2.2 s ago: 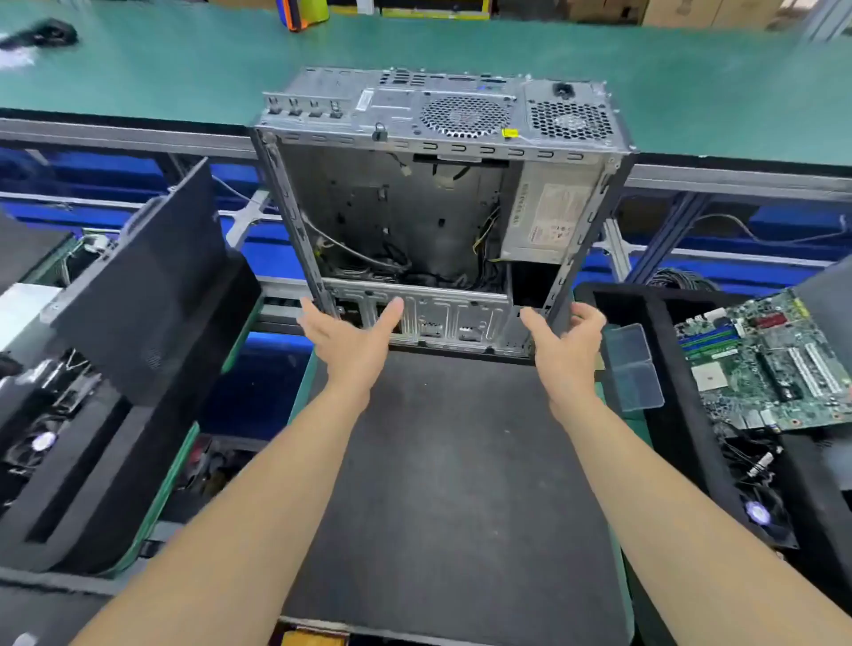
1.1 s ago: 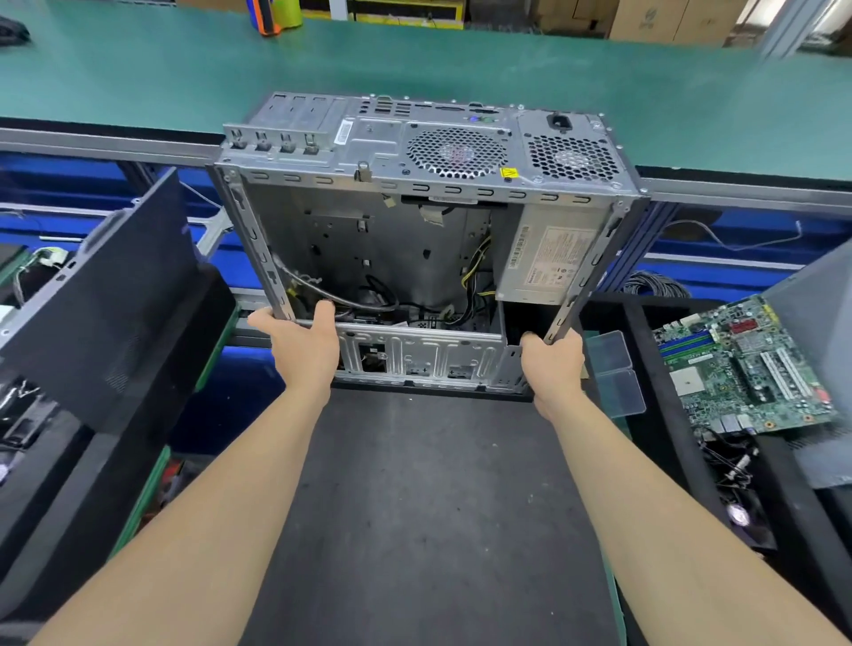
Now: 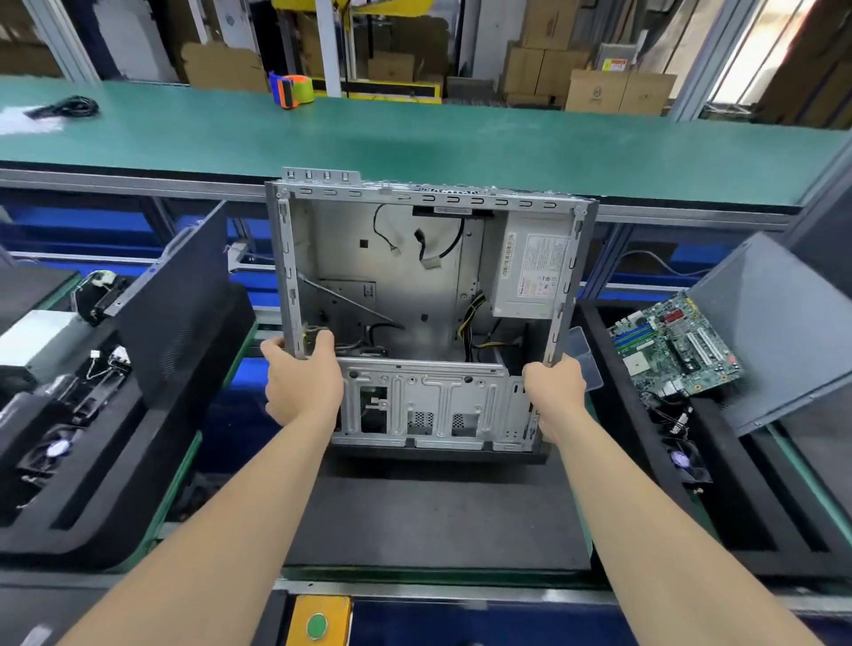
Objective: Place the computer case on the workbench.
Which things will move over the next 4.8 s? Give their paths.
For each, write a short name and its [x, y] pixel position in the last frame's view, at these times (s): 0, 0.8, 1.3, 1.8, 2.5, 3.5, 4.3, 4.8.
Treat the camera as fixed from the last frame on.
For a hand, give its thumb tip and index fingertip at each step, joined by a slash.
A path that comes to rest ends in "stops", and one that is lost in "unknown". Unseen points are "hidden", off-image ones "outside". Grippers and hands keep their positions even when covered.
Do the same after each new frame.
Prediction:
open metal computer case: [429, 317] [435, 356] [433, 357] [435, 370] [434, 383] [438, 410] [436, 418] [436, 418]
left hand: [320, 334]/[295, 346] [316, 336]/[317, 365] [327, 326]/[317, 355] [334, 331]/[318, 357] [331, 341]/[316, 366] [333, 363]/[316, 376] [293, 486]/[295, 480] outside
right hand: [536, 372]/[540, 359] [547, 363]/[545, 359] [534, 350]/[541, 351] [526, 352]/[539, 354] [529, 360]/[540, 365] [532, 382]/[551, 377] [318, 484]/[311, 482] outside

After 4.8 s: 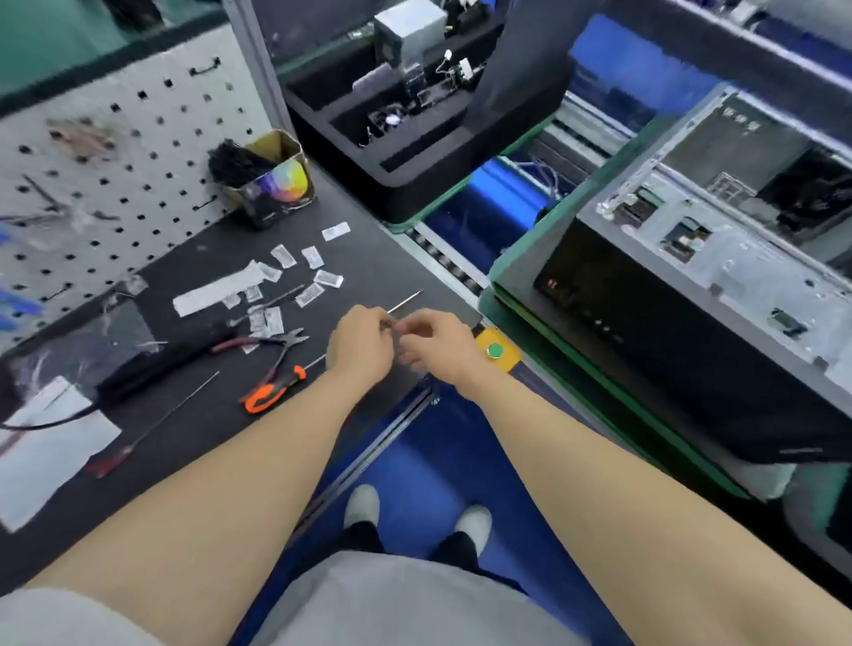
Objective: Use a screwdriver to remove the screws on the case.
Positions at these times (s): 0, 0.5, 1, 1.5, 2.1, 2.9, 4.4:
orange and black screwdriver: [276, 389] [347, 350] [384, 369] [538, 278] outside outside outside
left hand: [382, 327]/[392, 324] [344, 353]/[337, 343] [386, 290]/[404, 271] [517, 220]/[537, 188] [769, 154]/[746, 168] [794, 172]/[790, 196] [732, 225]/[750, 218]
right hand: [409, 344]/[397, 335] [356, 378]/[355, 369] [385, 314]/[389, 325] [513, 258]/[504, 224] outside outside outside

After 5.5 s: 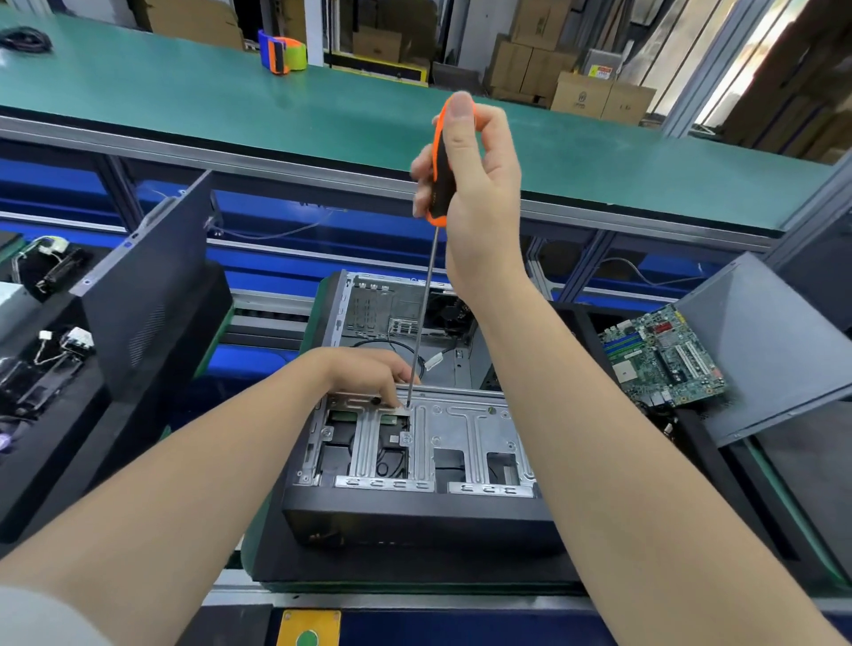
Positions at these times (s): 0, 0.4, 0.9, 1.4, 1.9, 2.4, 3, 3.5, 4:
orange and black screwdriver: [443, 180] [454, 172] [447, 174] [469, 152] [428, 167] [487, 172] [483, 187] [469, 171] [465, 174]
right hand: [454, 114]/[439, 144] [472, 111]/[442, 153] [455, 108]/[432, 174] [467, 97]/[447, 154] [407, 103]/[427, 145] [457, 109]/[474, 154] [518, 114]/[467, 153] [436, 109]/[467, 156] [470, 93]/[453, 147]

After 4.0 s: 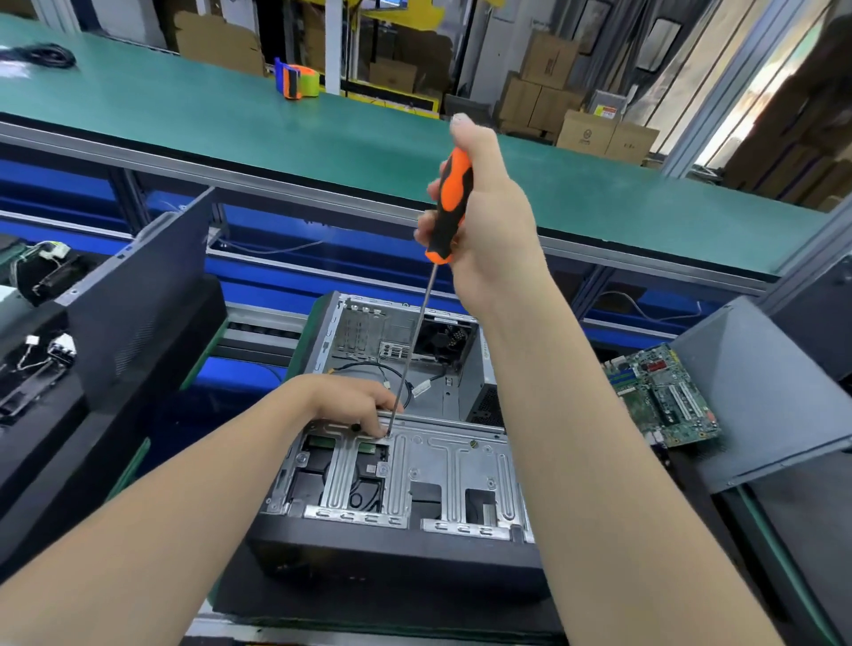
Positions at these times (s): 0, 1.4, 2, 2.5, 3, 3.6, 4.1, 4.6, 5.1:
orange and black screwdriver: [450, 210] [455, 206] [413, 208] [432, 211] [476, 209] [458, 211] [476, 203] [440, 211] [426, 207]
left hand: [379, 432]/[395, 423] [405, 427]/[397, 432] [406, 427]/[388, 427] [404, 427]/[393, 431] [403, 429]/[400, 426] [405, 424]/[390, 431] [395, 422]/[384, 430] [378, 426]/[381, 429] [383, 431]/[383, 428]
right hand: [457, 134]/[439, 184] [491, 147]/[457, 167] [386, 141]/[407, 187] [406, 129]/[396, 187] [495, 137]/[447, 209] [415, 144]/[443, 205] [514, 150]/[466, 205] [406, 136]/[428, 213] [423, 118]/[401, 194]

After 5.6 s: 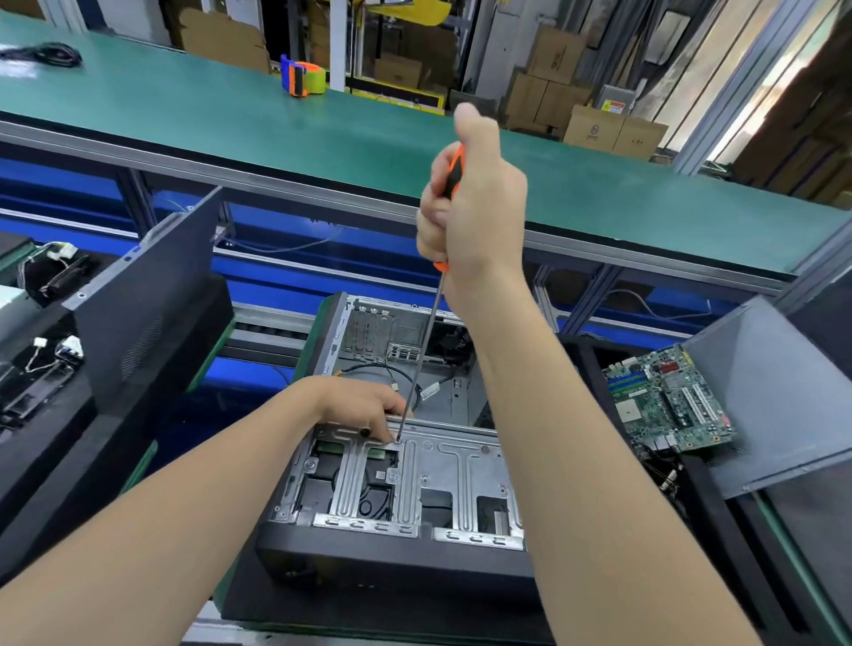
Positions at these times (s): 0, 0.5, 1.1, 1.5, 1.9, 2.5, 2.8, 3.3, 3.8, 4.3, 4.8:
orange and black screwdriver: [450, 202] [457, 205] [483, 204] [466, 217] [444, 211] [456, 207] [477, 214] [477, 205] [465, 206] [464, 203] [442, 207]
left hand: [387, 439]/[400, 430] [389, 439]/[402, 432] [390, 437]/[413, 422] [389, 438]/[400, 437] [389, 437]/[404, 430] [389, 438]/[401, 431] [390, 440]/[399, 430] [389, 440]/[401, 438] [388, 439]/[393, 434] [386, 434]/[418, 408] [403, 440]/[392, 435]
right hand: [457, 122]/[446, 196] [427, 119]/[424, 175] [474, 144]/[481, 188] [408, 162]/[446, 211] [432, 133]/[424, 183] [430, 131]/[438, 207] [426, 156]/[441, 238] [503, 141]/[478, 186] [432, 135]/[441, 206] [453, 132]/[434, 185] [449, 116]/[437, 170]

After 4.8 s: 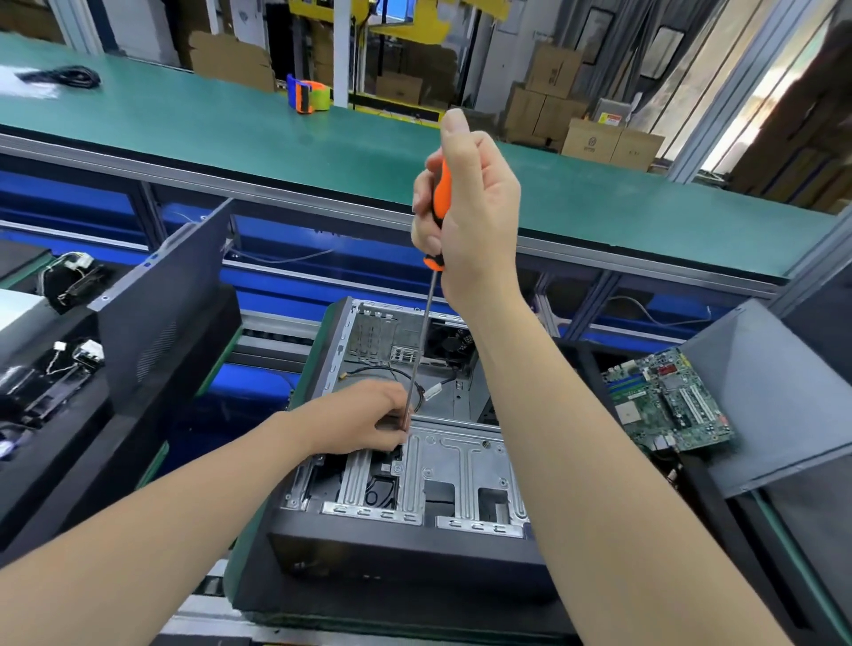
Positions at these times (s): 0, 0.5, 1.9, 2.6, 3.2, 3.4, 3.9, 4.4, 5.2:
orange and black screwdriver: [441, 210] [447, 212] [450, 208] [440, 210] [442, 200] [459, 202] [459, 202] [450, 196] [500, 180]
left hand: [407, 436]/[396, 431] [388, 428]/[402, 425] [414, 442]/[399, 435] [411, 437]/[391, 433] [389, 431]/[402, 430] [405, 435]/[405, 432] [407, 437]/[402, 431] [411, 434]/[402, 434] [397, 384]/[396, 396]
right hand: [446, 129]/[436, 177] [459, 133]/[436, 187] [448, 135]/[442, 208] [430, 135]/[417, 194] [414, 135]/[424, 208] [420, 148]/[437, 218] [480, 148]/[430, 204] [433, 140]/[436, 207] [497, 113]/[477, 189]

